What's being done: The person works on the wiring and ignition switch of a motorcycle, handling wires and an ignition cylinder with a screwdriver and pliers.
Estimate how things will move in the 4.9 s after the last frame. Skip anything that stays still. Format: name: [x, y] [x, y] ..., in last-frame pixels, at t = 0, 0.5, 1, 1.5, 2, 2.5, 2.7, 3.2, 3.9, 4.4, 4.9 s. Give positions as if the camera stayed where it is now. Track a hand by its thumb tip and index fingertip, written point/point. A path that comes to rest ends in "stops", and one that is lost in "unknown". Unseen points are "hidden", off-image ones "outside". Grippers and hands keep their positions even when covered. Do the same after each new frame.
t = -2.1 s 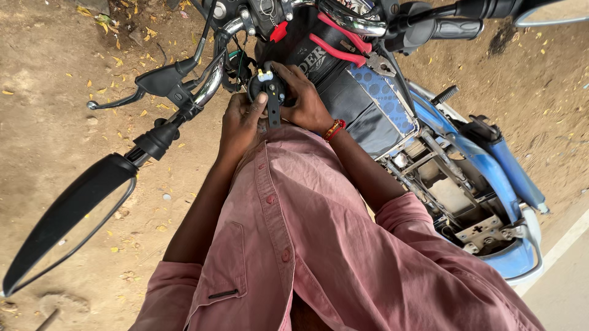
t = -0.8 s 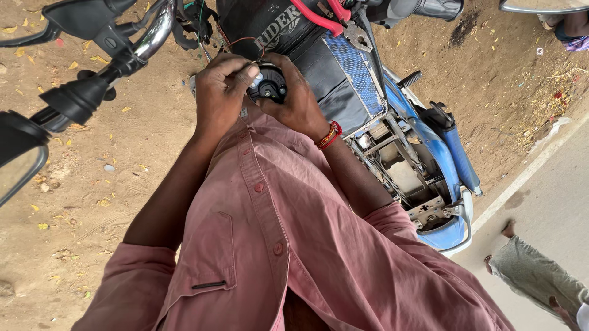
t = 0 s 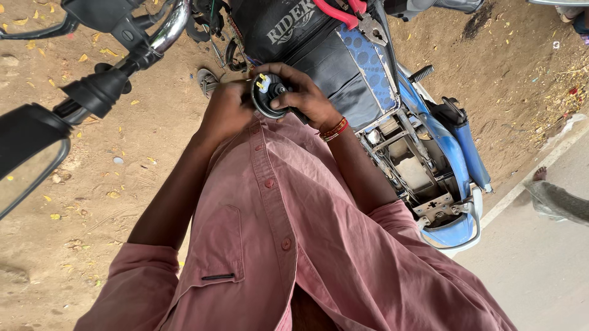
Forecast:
round black horn with bracket: [272, 95] [264, 126] [284, 121] [258, 134] [291, 94] [306, 85] [321, 80] [316, 74] [317, 76] [310, 73] [286, 71]
thin green wire: hidden hidden [213, 40] [242, 50] [206, 52] [207, 43] [215, 24] [237, 11] outside hidden hidden
left hand: [262, 102]/[264, 93] [231, 14]/outside [226, 85]/[229, 85] [221, 29]/[229, 24] [217, 103]/[224, 105] [227, 100]/[227, 83] [227, 85]/[228, 67] [245, 53]/[253, 44] [263, 49]/[270, 43] [258, 30]/[267, 27] [272, 16]/[277, 17]
right hand: [274, 105]/[260, 70] [264, 138]/[251, 106] [282, 139]/[269, 103] [263, 148]/[247, 123] [282, 114]/[282, 71] [301, 106]/[303, 63] [315, 100]/[321, 59] [308, 93]/[321, 56] [308, 90]/[321, 56] [301, 91]/[315, 58] [278, 85]/[296, 54]

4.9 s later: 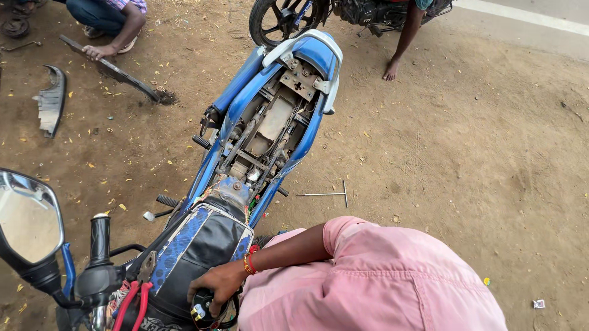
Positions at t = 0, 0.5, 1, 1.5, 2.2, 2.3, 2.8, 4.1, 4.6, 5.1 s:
round black horn with bracket: [205, 308] [199, 303] [200, 302] [193, 300] [192, 299] [182, 300] [168, 325] outside outside outside
left hand: [172, 322]/[174, 312] outside/[167, 326] outside/[170, 330] outside outside outside outside [192, 326]/outside outside [177, 330]/outside
right hand: [216, 315]/[192, 302] [212, 312]/[186, 296] [211, 309]/[186, 295] [202, 310]/[176, 296] [197, 312]/[169, 297] [192, 313]/[163, 297] outside/[139, 323] outside outside outside

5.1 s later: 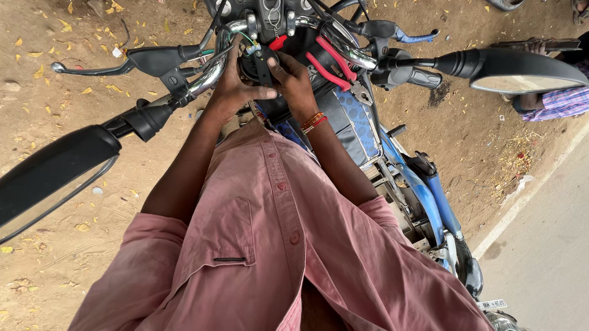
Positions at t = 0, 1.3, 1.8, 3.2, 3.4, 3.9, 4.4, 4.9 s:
round black horn with bracket: [260, 65] [258, 63] [259, 81] [278, 93] [281, 94] [276, 95] [267, 89] [265, 99]
thin green wire: [241, 37] [230, 56] [228, 68] [233, 86] [236, 89] [233, 95] [220, 66] [213, 53]
left hand: [271, 94]/[237, 35] [267, 85]/[240, 37] [268, 112]/[242, 50] [287, 135]/[254, 71] [285, 132]/[256, 73] [250, 122]/[227, 85] [212, 78]/[183, 46] [221, 70]/[201, 47]
right hand: [272, 60]/[267, 55] [272, 58]/[272, 51] [281, 69]/[281, 60] [293, 80]/[271, 67] [299, 76]/[272, 72] [290, 72]/[266, 76] [287, 69]/[260, 70] [281, 80]/[257, 82]

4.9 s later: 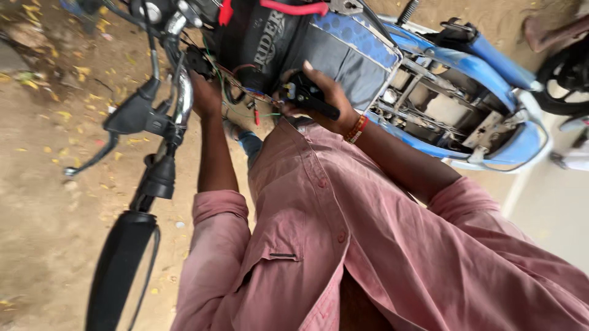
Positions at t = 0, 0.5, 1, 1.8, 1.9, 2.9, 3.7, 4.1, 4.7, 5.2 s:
round black horn with bracket: [304, 90] [246, 49] [249, 38] [263, 38] [284, 47] [230, 21] [228, 19] [233, 28] [228, 19] [313, 70]
thin green wire: [230, 81] [213, 54] [218, 52] [228, 48] [244, 58] [197, 23] [198, 29] [198, 32] [232, 60] [261, 83]
black handlebar switch housing: [199, 63] [220, 102] [227, 107] [228, 110] [222, 105] [217, 105] [218, 103] [214, 104] [219, 105] [211, 99]
left hand: [221, 75]/[189, 67] [233, 114]/[201, 93] [235, 125]/[203, 103] [240, 124]/[202, 100] [239, 121]/[197, 95] [232, 116]/[201, 99] [233, 116]/[194, 92] [228, 117]/[192, 96] [232, 118]/[197, 97] [228, 112]/[185, 88]
right hand: [311, 61]/[285, 77] [259, 28]/[235, 33] [264, 20]/[239, 21] [279, 18]/[247, 23] [303, 23]/[268, 27] [242, 0]/[220, 10] [236, 0]/[220, 8] [247, 5]/[218, 14] outside/[216, 10] [331, 38]/[290, 49]

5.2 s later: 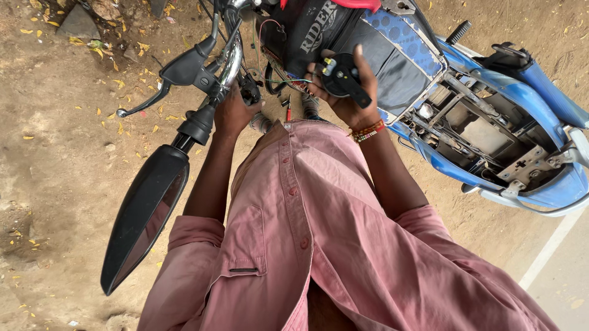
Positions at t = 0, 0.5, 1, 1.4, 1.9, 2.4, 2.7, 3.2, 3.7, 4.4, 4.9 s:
round black horn with bracket: [341, 74] [404, 113] [404, 110] [404, 109] [402, 103] [382, 91] [380, 86] [378, 78] [375, 79] [365, 95] [363, 95]
thin green wire: [290, 80] [305, 70] [304, 70] [305, 77] [302, 74] [293, 79] [294, 82] [296, 81] [296, 85] hidden hidden
thin reddish-brown wire: hidden hidden hidden hidden hidden [248, 94] [238, 134] [235, 156] [266, 141] [322, 93] [319, 85]
black handlebar switch housing: [248, 90] [244, 86] [243, 77] [237, 58] [240, 61] stops
left hand: [263, 106]/[230, 79] [256, 102]/[229, 78] [256, 78]/[226, 63] [253, 54]/[214, 44] [245, 57]/[244, 57] [264, 122]/[262, 108] [240, 156]/[241, 151] [237, 197]/[239, 192] [266, 128]/[239, 101] [329, 104]/[326, 76] [335, 116]/[343, 96]
right hand: [363, 47]/[323, 52] [438, 96]/[393, 87] [434, 91]/[393, 87] [428, 89]/[390, 88] [422, 82]/[387, 82] [398, 70]/[371, 72] [393, 66]/[369, 68] [389, 57]/[366, 59] [386, 60]/[356, 62] [384, 75]/[343, 70] [381, 75]/[342, 71]

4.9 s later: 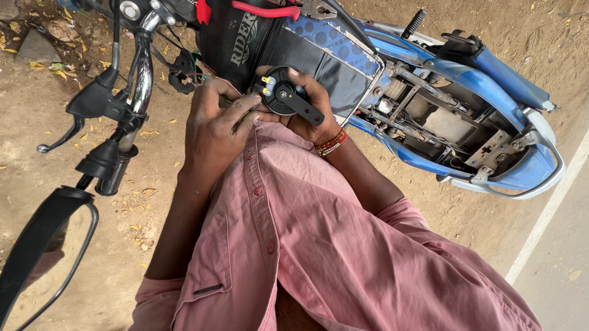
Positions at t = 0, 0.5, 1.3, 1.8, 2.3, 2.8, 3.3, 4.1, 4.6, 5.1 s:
round black horn with bracket: [283, 92] [284, 96] [274, 99] [268, 95] [265, 96] [264, 92] [260, 102] [299, 108] [266, 103] [263, 102]
thin green wire: hidden hidden hidden hidden hidden hidden [193, 92] [212, 88] [189, 92] [182, 89]
thin reddish-brown wire: [230, 88] [249, 105] [238, 115] [235, 100] [237, 104] [233, 114] [237, 121] [270, 121] [237, 121] [232, 117]
black handlebar switch housing: [185, 73] [185, 73] [185, 73] [185, 73] [185, 73] [185, 73] [185, 73] [202, 86] [197, 115] [201, 115]
left hand: [256, 116]/[255, 95] [250, 110]/[249, 95] [231, 88]/[238, 82] [235, 84]/[236, 86] [254, 110]/[234, 81] [208, 139]/[165, 126] [222, 125]/[189, 111] [219, 96]/[186, 83] [214, 124]/[187, 114] [221, 121]/[190, 117]
right hand: [294, 69]/[259, 71] [289, 78]/[257, 75] [268, 94]/[252, 75] [266, 81]/[247, 73] [267, 73]/[244, 72] [265, 75]/[240, 74] [255, 82]/[239, 83] [298, 92]/[286, 90] [264, 84]/[250, 86] [265, 81]/[246, 85]

